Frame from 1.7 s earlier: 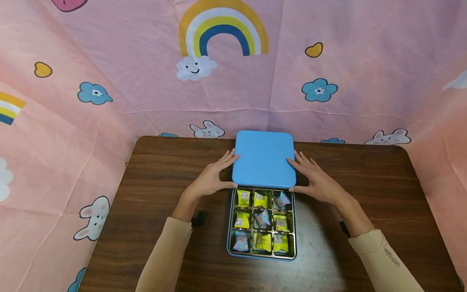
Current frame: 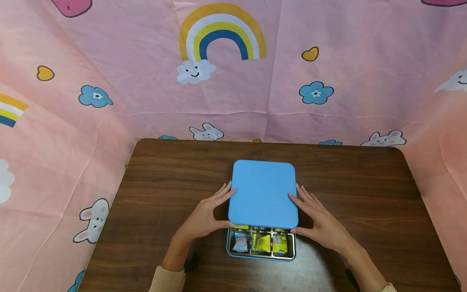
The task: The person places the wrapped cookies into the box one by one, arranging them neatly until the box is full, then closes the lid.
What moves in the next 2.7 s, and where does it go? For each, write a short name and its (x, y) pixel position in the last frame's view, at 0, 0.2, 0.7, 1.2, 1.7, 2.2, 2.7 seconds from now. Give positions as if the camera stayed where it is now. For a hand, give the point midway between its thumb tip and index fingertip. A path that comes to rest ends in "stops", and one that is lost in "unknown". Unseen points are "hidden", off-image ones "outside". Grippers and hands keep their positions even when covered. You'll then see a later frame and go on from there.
blue square tin lid: (263, 194) (263, 200) (264, 209) (262, 218) (262, 222) stops
left hand: (228, 207) (227, 213) (227, 222) (226, 231) (226, 236) stops

